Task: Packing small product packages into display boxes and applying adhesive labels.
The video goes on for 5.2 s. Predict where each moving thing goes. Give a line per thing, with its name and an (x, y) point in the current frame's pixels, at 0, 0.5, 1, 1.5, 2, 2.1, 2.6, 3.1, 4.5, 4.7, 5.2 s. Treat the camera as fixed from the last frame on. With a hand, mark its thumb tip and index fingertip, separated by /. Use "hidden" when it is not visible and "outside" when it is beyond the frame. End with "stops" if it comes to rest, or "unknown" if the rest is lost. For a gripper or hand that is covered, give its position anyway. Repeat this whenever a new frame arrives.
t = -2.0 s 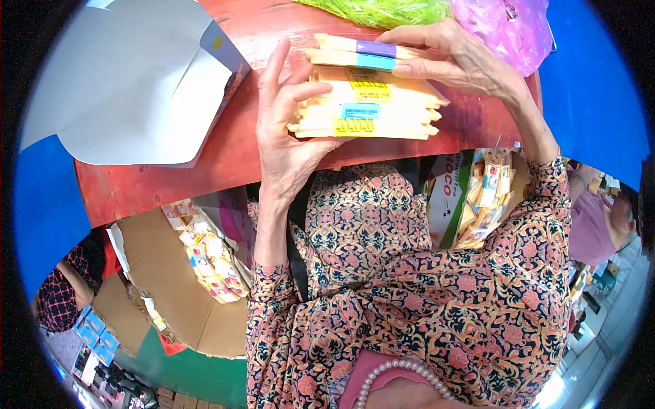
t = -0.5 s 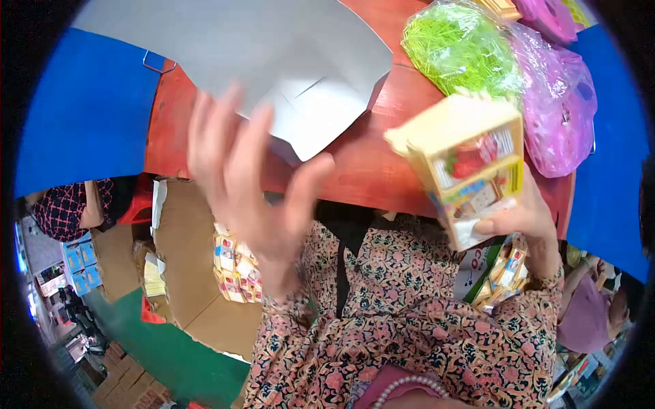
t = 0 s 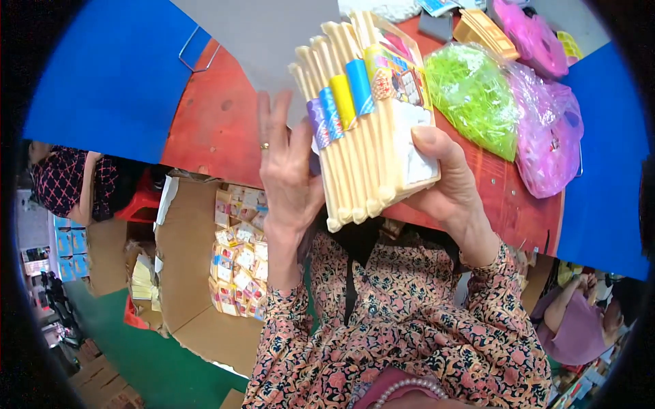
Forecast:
stack of candy packs with yellow and blue labels: (363, 118) (504, 167) (467, 189) (465, 193) (494, 196) (477, 176) (334, 106) (335, 98) (346, 93) (350, 94) (349, 84)
blue display box with white interior: (287, 66) (352, 112) (352, 112) (352, 112) (352, 112) (352, 112) (335, 105) (347, 99) (354, 108) (354, 106) (343, 96)
left hand: (335, 145)/(315, 115) (398, 257)/(343, 151) (461, 223)/(433, 154) (459, 226)/(433, 160) (475, 263)/(445, 152) (439, 226)/(391, 115) (305, 146)/(290, 124) (329, 149)/(311, 142) (330, 150)/(319, 136) (320, 143)/(313, 131) (292, 116)/(296, 104)
right hand: (420, 137)/(365, 115) (453, 232)/(458, 186) (435, 210)/(435, 188) (428, 215)/(431, 194) (425, 242)/(428, 208) (452, 232)/(436, 188) (357, 68)/(337, 64) (331, 79)/(324, 84) (315, 107)/(309, 103) (321, 120)/(314, 109) (351, 205)/(329, 185)

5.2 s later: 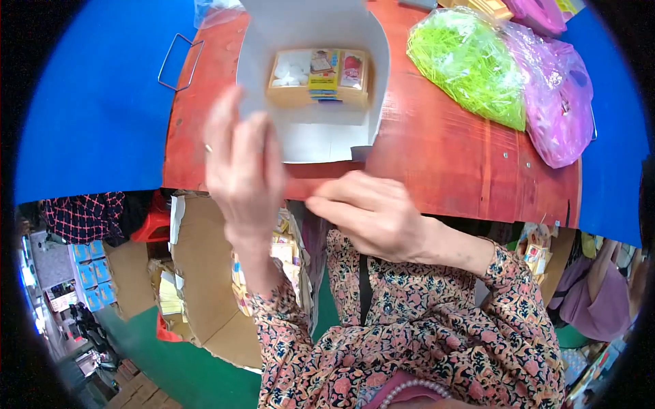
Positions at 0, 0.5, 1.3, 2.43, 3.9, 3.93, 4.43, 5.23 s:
stack of candy packs with yellow and blue labels: (319, 77) (315, 75) (313, 65) (336, 40) (284, 105) stops
blue display box with white interior: (315, 92) (311, 89) (327, 81) (342, 36) (286, 105) stops
stack of candy packs with pink labels: hidden hidden hidden hidden (275, 275) (276, 274) (301, 294) (298, 292)
left hand: (264, 126)/(264, 112) (326, 93)/(335, 94) (352, 94)/(342, 97) (349, 57)/(341, 52) (286, 278)/(275, 281) (288, 277)/(276, 279) (305, 302)/(296, 292) (299, 298)/(296, 289)
right hand: (347, 208)/(317, 193) (360, 61)/(361, 37) (370, 44)/(356, 37) outside/(365, 2) (272, 259)/(259, 257) (273, 255)/(261, 253) (297, 260)/(295, 253) (298, 260)/(296, 253)

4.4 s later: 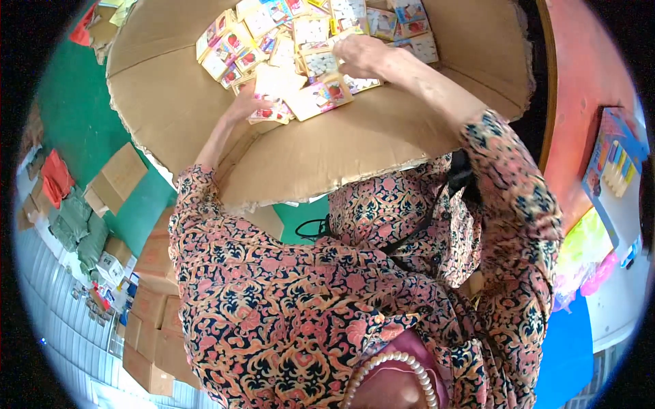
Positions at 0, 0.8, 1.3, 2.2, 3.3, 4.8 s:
stack of candy packs with pink labels: (276, 90) (284, 89) (310, 41) (331, 12) (332, 28) (370, 19)
left hand: (273, 103)/(272, 83) (280, 97)/(283, 83) (302, 56)/(301, 39) (301, 38)/(304, 21) (296, 21)/(314, 16) (324, 8)/(354, 5)
right hand: (341, 69)/(345, 60) (344, 71)/(340, 60) (343, 31)/(337, 27) (371, 9)/(355, 9) (378, 41)/(376, 30) (376, 44)/(394, 30)

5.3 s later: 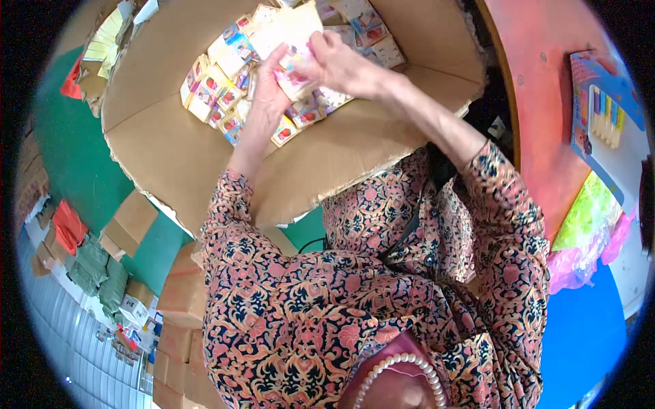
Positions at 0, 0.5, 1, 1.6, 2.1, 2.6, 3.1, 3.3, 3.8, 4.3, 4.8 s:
stack of candy packs with pink labels: (290, 49) (249, 65) (263, 54) (224, 49) (292, 29) (420, 78) (548, 130) (556, 163) (542, 176) (554, 200) (543, 180)
left hand: (285, 46)/(297, 39) (236, 74)/(235, 65) (251, 70)/(255, 57) (200, 60)/(210, 45) (243, 49)/(257, 18) (345, 85)/(366, 36) (505, 172)/(510, 108) (534, 199)/(544, 94) (523, 195)/(562, 141) (528, 212)/(573, 151) (524, 196)/(554, 146)
right hand: (298, 59)/(320, 31) (306, 97)/(292, 86) (305, 109)/(301, 103) (344, 22)/(349, 23) (399, 42)/(393, 29) (513, 62)/(493, 40) (521, 185)/(595, 158) (533, 190)/(591, 171) (526, 192)/(575, 166) (535, 223)/(584, 212) (517, 197)/(562, 189)

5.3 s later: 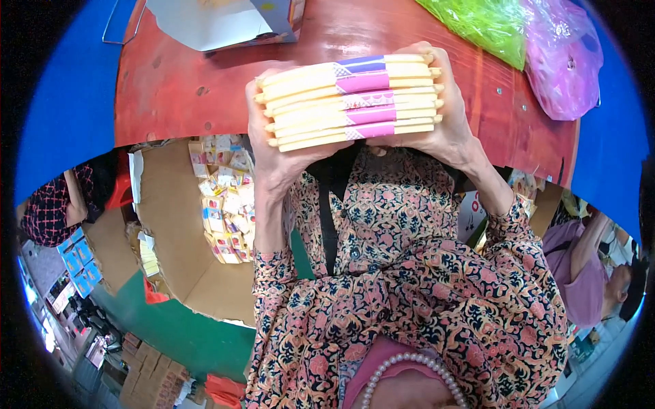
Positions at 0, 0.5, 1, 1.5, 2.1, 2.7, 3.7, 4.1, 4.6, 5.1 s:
blue display box with white interior: (227, 20) (227, 20) (227, 20) (227, 20) (227, 20) outside outside outside outside outside
stack of candy packs with pink labels: (350, 102) (300, 104) (278, 85) (301, 111) outside hidden outside outside (244, 12) (237, 10)
left hand: (352, 137)/(285, 76) (302, 152)/(264, 97) (247, 92)/(250, 63) (282, 126)/(264, 70) (148, 20)/(144, 13) (204, 16)/(192, 19) (216, 23)/(227, 11) (214, 2)/outside (210, 9)/(217, 10) (213, 3)/(218, 7)
right hand: (370, 133)/(395, 61) (338, 150)/(345, 35) (298, 81)/(317, 41) (313, 145)/(304, 85) unknown

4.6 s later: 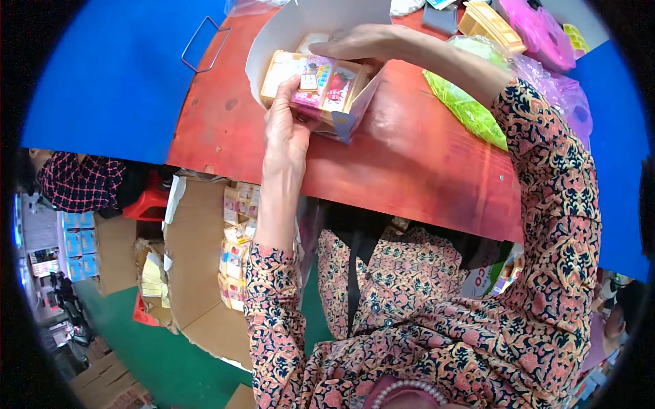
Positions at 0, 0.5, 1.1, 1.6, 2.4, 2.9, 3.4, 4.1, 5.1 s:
stack of candy packs with yellow and blue labels: (319, 44) (319, 44) (319, 44) (319, 44) (319, 44) (319, 44) (319, 44) (333, 58) (333, 65)
blue display box with white interior: (319, 70) (316, 74) (324, 91) (321, 86) (321, 86) (321, 86) (321, 86) (349, 81) (342, 88)
stack of candy packs with pink labels: (315, 87) (309, 83) (326, 94) (330, 103) (323, 109) (324, 110) (324, 109) (343, 106) (338, 113)
left hand: (294, 76)/(294, 77) (296, 72)/(294, 75) (308, 81)/(305, 81) (311, 90)/(315, 86) (347, 134)/(340, 101) (344, 122)/(358, 96) (219, 98)/(228, 77) (268, 107)/(289, 94) (264, 94)/(296, 95)
right hand: (312, 57)/(307, 55) (324, 62)/(317, 57) (344, 71)/(333, 61) (350, 74)/(339, 68) (359, 81)/(356, 72) (359, 57)/(365, 52) (421, 33)/(409, 13) (386, 85)/(372, 83) (393, 69)/(378, 67)

